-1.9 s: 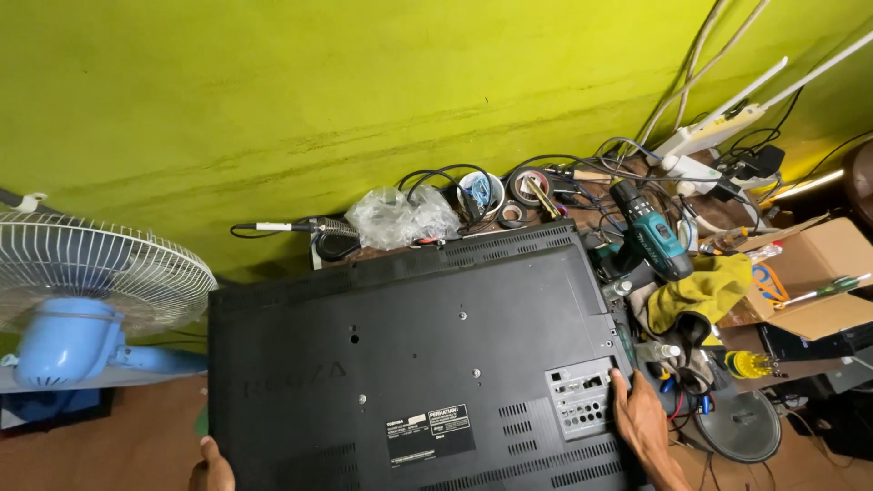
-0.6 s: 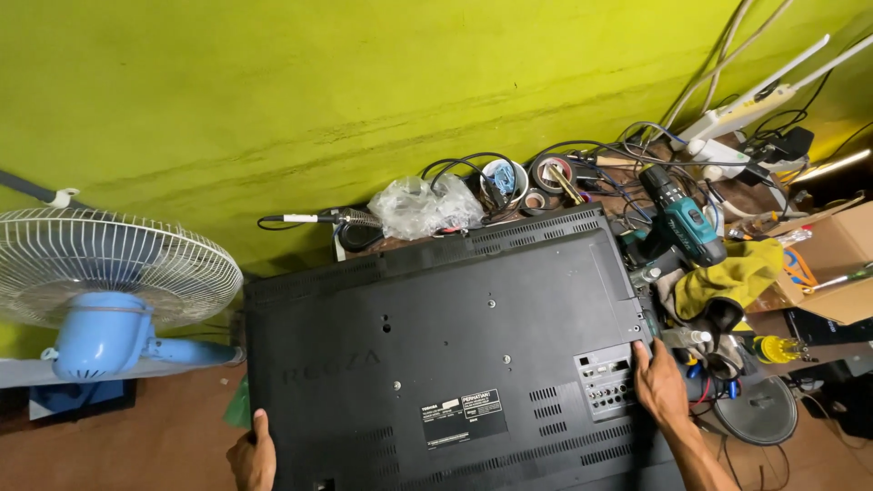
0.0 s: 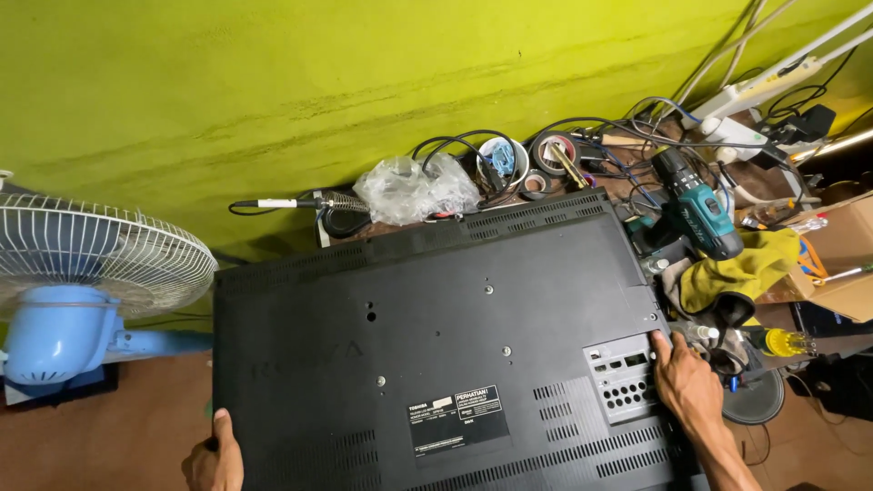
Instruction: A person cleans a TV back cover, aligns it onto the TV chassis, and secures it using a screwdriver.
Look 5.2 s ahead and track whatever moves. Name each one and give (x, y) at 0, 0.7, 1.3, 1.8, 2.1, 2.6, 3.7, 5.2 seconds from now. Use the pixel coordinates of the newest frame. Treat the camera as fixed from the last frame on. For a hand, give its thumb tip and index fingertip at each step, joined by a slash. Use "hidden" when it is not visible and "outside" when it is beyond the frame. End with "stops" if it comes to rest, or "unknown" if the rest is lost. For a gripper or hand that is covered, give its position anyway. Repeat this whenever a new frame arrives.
black TV back cover: (445, 368) (446, 377) (447, 369) (454, 380) (451, 378) (453, 378) (451, 385) (456, 385)
left hand: (214, 412)/(229, 454) (222, 426)/(237, 461) (235, 408)/(248, 443) (245, 288)/(225, 303) (243, 270)/(215, 284) (355, 251)/(346, 249) (377, 238)/(369, 246) (385, 240)/(372, 244)
right hand: (660, 338)/(672, 347) (650, 341)/(664, 338) (642, 339)/(661, 335) (570, 254)/(599, 235) (566, 196)/(607, 181) (556, 195)/(577, 187) (447, 218)/(472, 230) (463, 218)/(466, 225)

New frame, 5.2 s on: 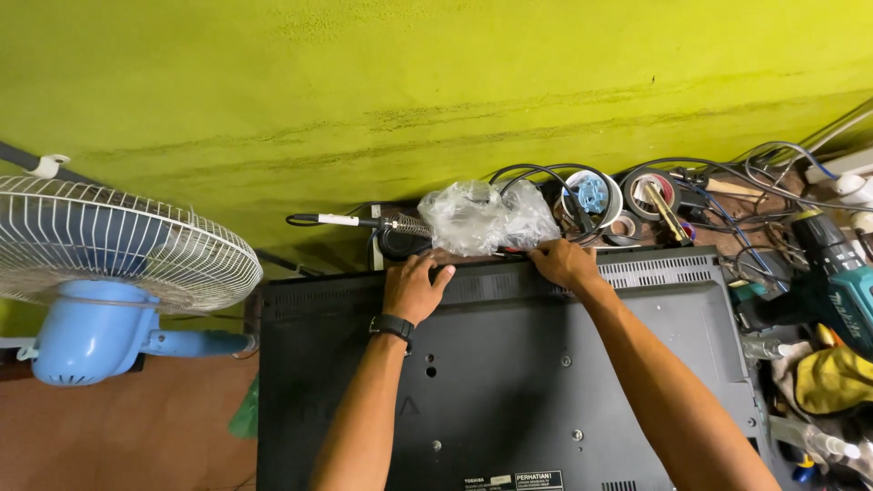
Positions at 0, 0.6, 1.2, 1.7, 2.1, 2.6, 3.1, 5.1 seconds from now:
black TV back cover: (507, 439) (512, 433) (498, 436) (499, 413) (500, 420) (499, 413) (500, 412) (507, 423)
left hand: (451, 268)/(434, 268) (468, 279)/(435, 268) (301, 396)/(276, 384) (274, 483)/(281, 478) (267, 485)/(273, 485) outside/(261, 490) (269, 473)/(275, 476) unknown
right hand: (535, 253)/(536, 258) (545, 256)/(542, 255) (735, 449)/(758, 438) (737, 479)/(754, 485) outside (757, 490)/outside outside outside

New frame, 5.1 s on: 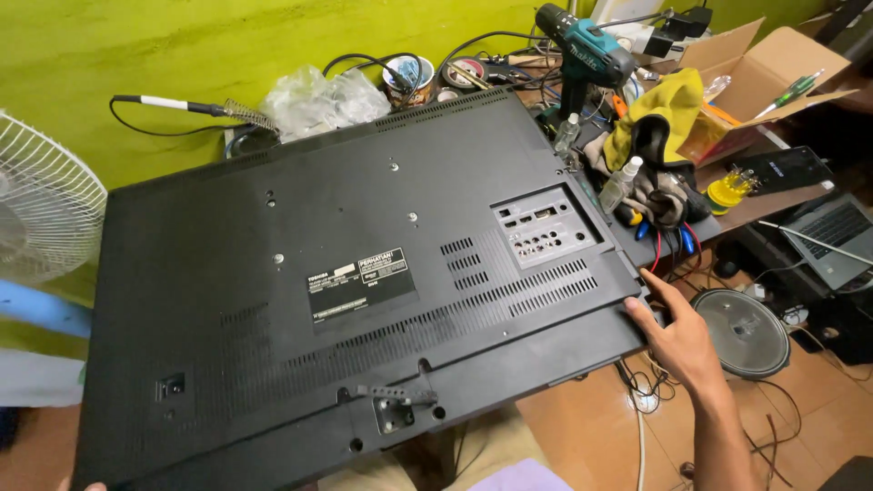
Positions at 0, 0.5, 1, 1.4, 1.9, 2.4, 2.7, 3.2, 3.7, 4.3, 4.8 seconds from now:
black TV back cover: (351, 248) (354, 245) (353, 249) (345, 255) (345, 253) (347, 257) (345, 255) (347, 254) (353, 260) (360, 246) (364, 272)
right hand: (628, 306)/(644, 275) (619, 371)/(648, 292) (619, 368)/(645, 289) (632, 310)/(639, 275) (575, 254)/(609, 235) (586, 265)/(609, 234) (613, 264)/(618, 256) (584, 247)/(604, 234) (579, 212)/(585, 211) (532, 186)/(551, 167) (484, 142)/(513, 124)

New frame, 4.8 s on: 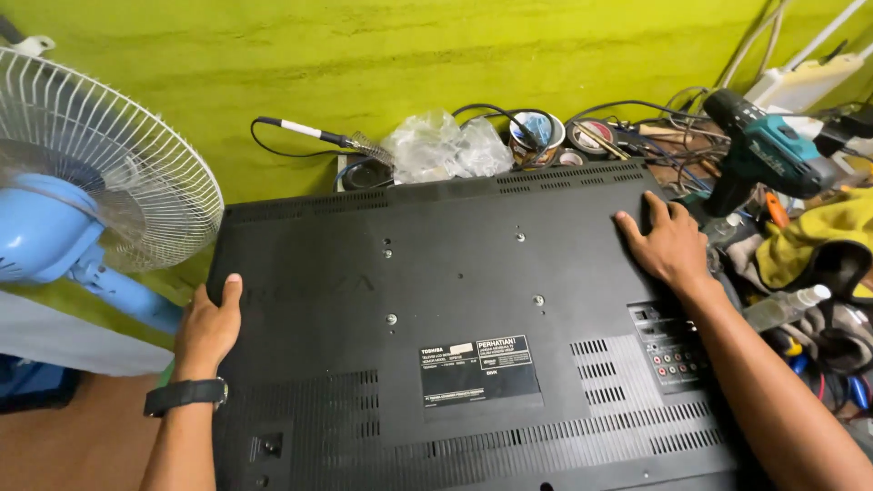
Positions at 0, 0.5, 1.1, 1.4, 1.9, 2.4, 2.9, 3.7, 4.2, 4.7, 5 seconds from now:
black TV back cover: (467, 318) (467, 315) (466, 311) (470, 318) (471, 322) (465, 328) (465, 325) (456, 331) (458, 318) (449, 332) (447, 332)
left hand: (231, 277)/(203, 291) (234, 285)/(212, 291) (256, 224)/(215, 241) (266, 195)/(224, 219) (285, 191)/(274, 194) (445, 178)/(441, 193) (478, 169)/(473, 183) (482, 175)/(473, 189) (491, 171)/(478, 181) stops
right hand: (619, 212)/(649, 197) (618, 218)/(649, 195) (616, 164)/(642, 161) (602, 157)/(631, 155) (602, 151)/(621, 156) (511, 172)/(524, 177) (499, 170)/(496, 174) (487, 174)/(493, 183) (501, 163)/(509, 170) (619, 161)/(638, 183) (621, 163)/(637, 184)

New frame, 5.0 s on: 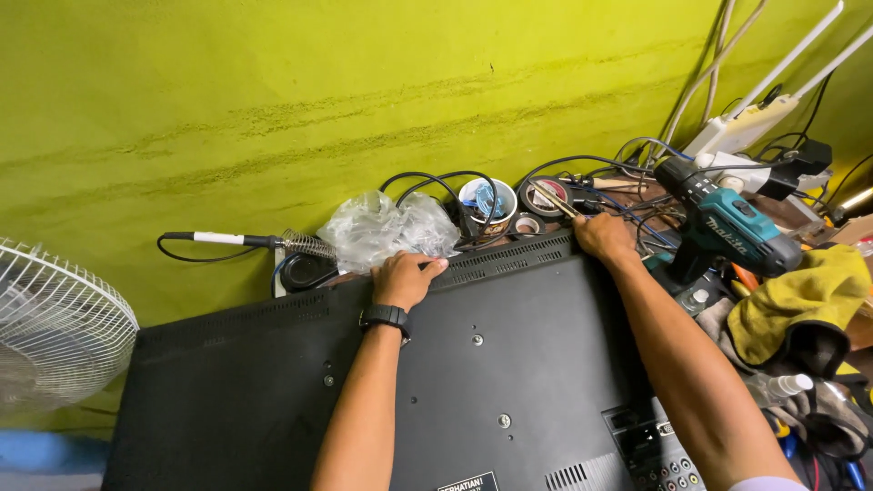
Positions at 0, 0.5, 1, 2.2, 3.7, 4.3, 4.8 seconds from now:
black TV back cover: (416, 441) (415, 441) (417, 444) (438, 432) (432, 447) (434, 464) (433, 454)
left hand: (444, 261)/(436, 263) (445, 258)/(437, 262) (447, 256)/(432, 263) (125, 490)/(130, 470) outside outside outside
right hand: (580, 219)/(600, 236) (577, 218)/(600, 232) (587, 221)/(601, 233) (578, 256)/(625, 249) outside outside outside

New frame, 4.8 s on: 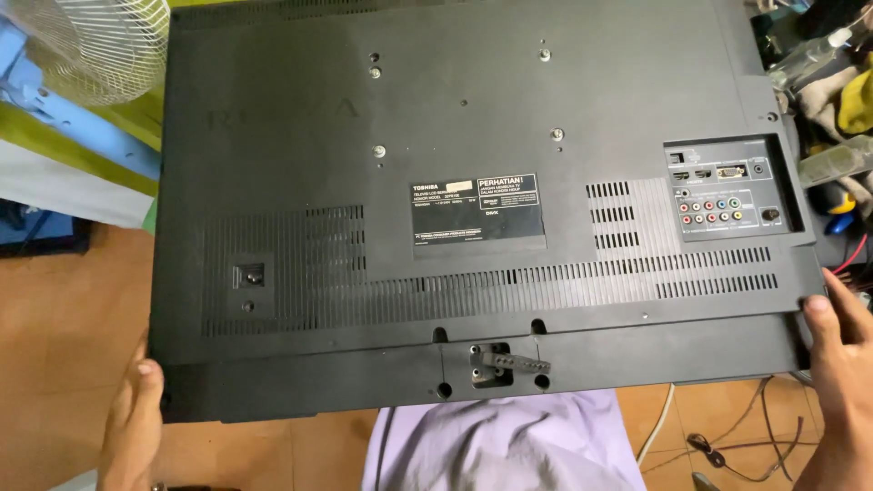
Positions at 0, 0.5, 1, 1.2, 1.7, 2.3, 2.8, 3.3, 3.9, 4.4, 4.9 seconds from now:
black TV back cover: (469, 150) (472, 159) (468, 163) (467, 164) (455, 173) (458, 160) (448, 174) (434, 198) (443, 180) (429, 189) (438, 197)
left hand: (144, 362)/(153, 335) (196, 175)/(180, 185) (206, 126)/(184, 154) (204, 125)/(184, 152) (196, 119)/(171, 155) (445, 34)/(409, 6) outside outside outside outside/(629, 2) outside/(624, 1)
right hand: (816, 304)/(823, 275) (726, 178)/(768, 147) (750, 164)/(774, 147) (757, 167)/(771, 151) (749, 167)/(762, 146) (750, 158)/(763, 135) (751, 160)/(758, 143) (744, 160)/(755, 135) (751, 157)/(755, 123) (744, 169)/(752, 130) (750, 174)/(755, 134)

